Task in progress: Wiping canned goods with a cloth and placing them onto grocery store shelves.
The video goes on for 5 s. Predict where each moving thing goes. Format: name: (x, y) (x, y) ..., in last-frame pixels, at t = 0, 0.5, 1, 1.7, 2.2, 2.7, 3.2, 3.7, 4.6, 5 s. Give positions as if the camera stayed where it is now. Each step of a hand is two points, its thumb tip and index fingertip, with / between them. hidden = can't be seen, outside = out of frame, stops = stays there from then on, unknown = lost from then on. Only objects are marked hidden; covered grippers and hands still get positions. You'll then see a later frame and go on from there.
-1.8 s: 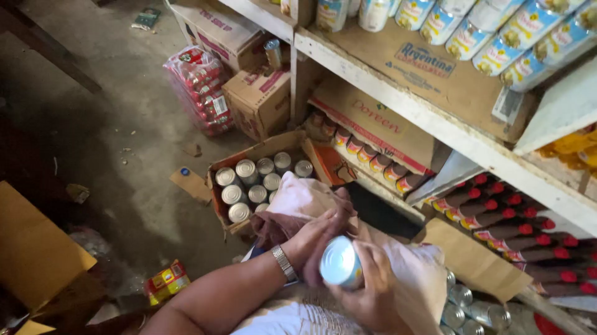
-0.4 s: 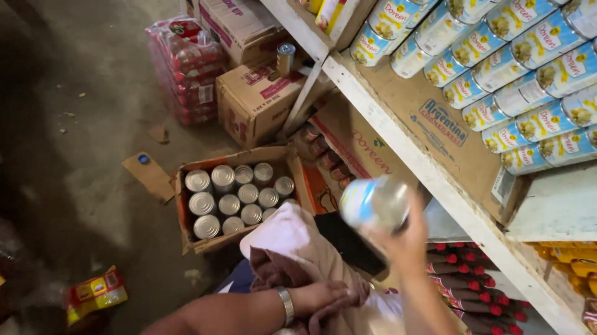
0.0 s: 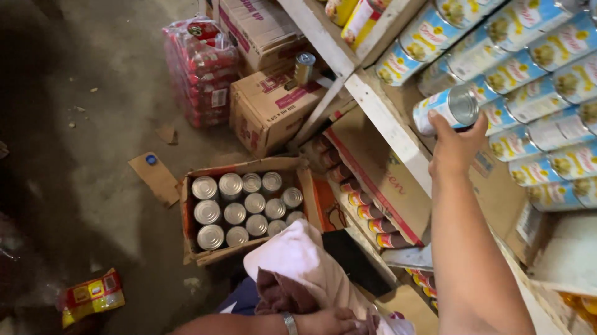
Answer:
blue Doreen can: (446, 110) (439, 95) (440, 93) (436, 81) (424, 90) hidden hidden hidden hidden hidden
blue Doreen can: (211, 237) (211, 237) (211, 237) (211, 237) (211, 237) (211, 237) (211, 237) (211, 237) (211, 237) (221, 203)
brown wiping cloth: (294, 298) (302, 303) (299, 301) (301, 299) (290, 298) (278, 307) (285, 302) (298, 308) (315, 327) (315, 327)
left hand: (354, 328)/(356, 330) (359, 329)/(359, 332) (356, 331)/(358, 333) (360, 326)/(360, 328) (351, 333)/outside (342, 327)/(351, 334) outside outside (231, 231)/(235, 215) (235, 230)/(232, 215)
right hand: (437, 117)/(466, 107) (431, 110)/(469, 90) (437, 86)/(472, 95) (442, 87)/(472, 71) (394, 164)/(415, 151) outside outside outside outside/(397, 326) outside/(397, 330)

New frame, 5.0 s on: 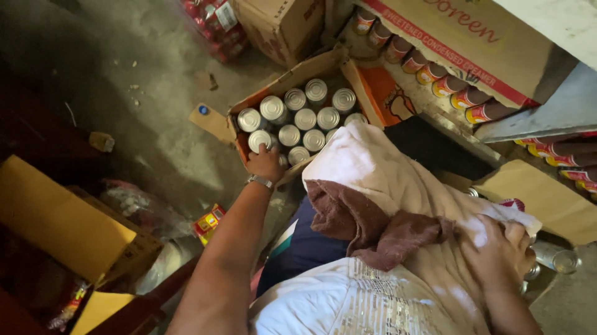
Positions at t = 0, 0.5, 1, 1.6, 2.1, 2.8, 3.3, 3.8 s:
blue Doreen can: (260, 142) (263, 142) (318, 164) (470, 278) (480, 267) (431, 280) (429, 294) (414, 286)
brown wiping cloth: (373, 228) (373, 228) (373, 228) (373, 228) (347, 224) (389, 256) (365, 239) (354, 234)
left hand: (281, 163)/(274, 150) (279, 162)/(275, 149) (307, 177)/(314, 142) (418, 255)/(434, 236) (391, 270)/(406, 258) (429, 289)/(449, 274) (404, 248)/(410, 239) (384, 250)/(396, 244)
right hand: (456, 235)/(483, 218) (460, 240)/(486, 221) (462, 231)/(478, 213) (493, 260)/(451, 237) (506, 255)/(471, 233) (402, 287)/(403, 254) (392, 300)/(408, 266) (387, 287)/(404, 255)

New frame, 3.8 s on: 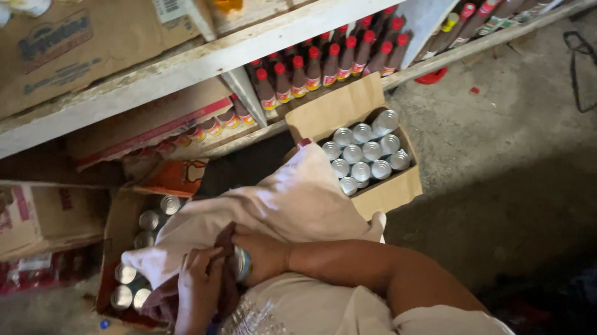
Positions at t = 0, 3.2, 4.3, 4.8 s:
blue Doreen can: (240, 263) (241, 236) outside outside
brown wiping cloth: (201, 279) (180, 302) (222, 254) (225, 249)
left hand: (221, 264)/(221, 252) (230, 261)/(243, 250) (259, 218)/(263, 212) (264, 205)/(265, 204)
right hand: (243, 280)/(227, 252) (244, 266)/(229, 214) outside outside

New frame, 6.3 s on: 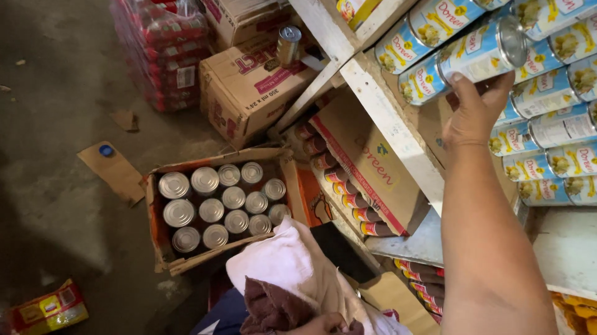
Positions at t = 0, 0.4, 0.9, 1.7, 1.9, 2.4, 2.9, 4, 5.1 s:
blue Doreen can: (482, 52) (489, 54) (481, 51) (438, 38) hidden hidden hidden hidden hidden
blue Doreen can: (179, 213) (179, 213) (179, 213) (179, 213) (179, 213) (179, 213) (201, 194) (306, 268) outside
brown wiping cloth: (278, 306) (281, 307) (279, 300) (276, 291) (275, 286) (309, 311) (299, 308) (299, 308) (310, 328)
left hand: outside outside (338, 333)/(341, 328) (324, 324)/(328, 328) (331, 334)/outside (309, 297)/(321, 293) (210, 204)/(219, 192) (284, 282)/(300, 232) outside
right hand: (458, 80)/(496, 52) (448, 76)/(479, 62) (441, 78)/(463, 70) (369, 324)/(382, 310) (377, 320)/(388, 309) (384, 321)/(393, 316) (382, 313)/(389, 308) (373, 317)/(385, 292) outside/(331, 324)

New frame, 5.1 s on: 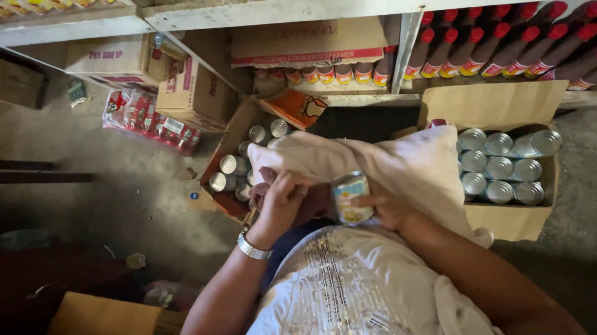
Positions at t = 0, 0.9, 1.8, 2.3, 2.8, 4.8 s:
blue Doreen can: (353, 198) (347, 204) (346, 195) (347, 191) (340, 180) outside
left hand: (307, 191)/(313, 182) (347, 194)/(340, 188) (339, 196)/(344, 187) (335, 195)/(339, 190) (352, 202)/(358, 192) unknown
right hand: (352, 203)/(343, 185) (329, 226)/(342, 184) (331, 220)/(342, 179) (334, 223)/(344, 177) (359, 172)/(336, 182) outside

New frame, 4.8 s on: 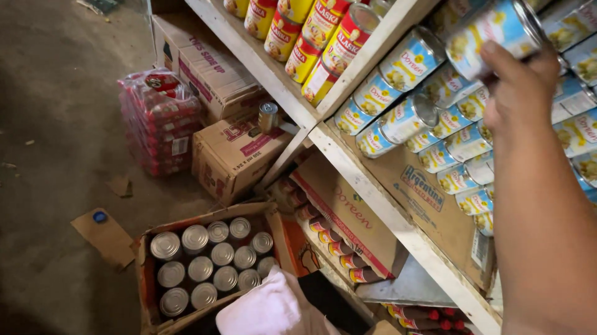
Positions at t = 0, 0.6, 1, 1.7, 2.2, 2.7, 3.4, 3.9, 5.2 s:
blue Doreen can: (493, 39) (483, 21) hidden hidden hidden hidden hidden hidden hidden
blue Doreen can: (195, 238) (195, 238) (195, 238) (195, 238) (195, 238) (195, 238) (216, 211) (223, 221) outside
right hand: (491, 51)/(511, 30) (469, 21)/(493, 15) (413, 84)/(427, 85) (285, 254)/(284, 245) outside/(365, 330) outside outside/(375, 333) outside/(372, 330) outside

